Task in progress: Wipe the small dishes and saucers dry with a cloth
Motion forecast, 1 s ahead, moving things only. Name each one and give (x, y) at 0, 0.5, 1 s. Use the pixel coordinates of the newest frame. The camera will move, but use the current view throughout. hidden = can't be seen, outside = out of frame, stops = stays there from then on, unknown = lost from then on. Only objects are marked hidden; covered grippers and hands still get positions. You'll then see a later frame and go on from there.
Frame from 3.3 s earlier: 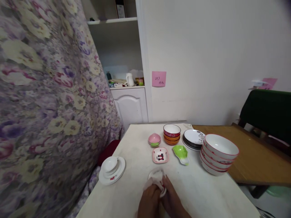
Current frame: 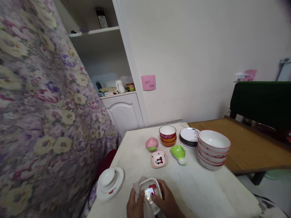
pale wiping cloth: (142, 197) (143, 194) (145, 189)

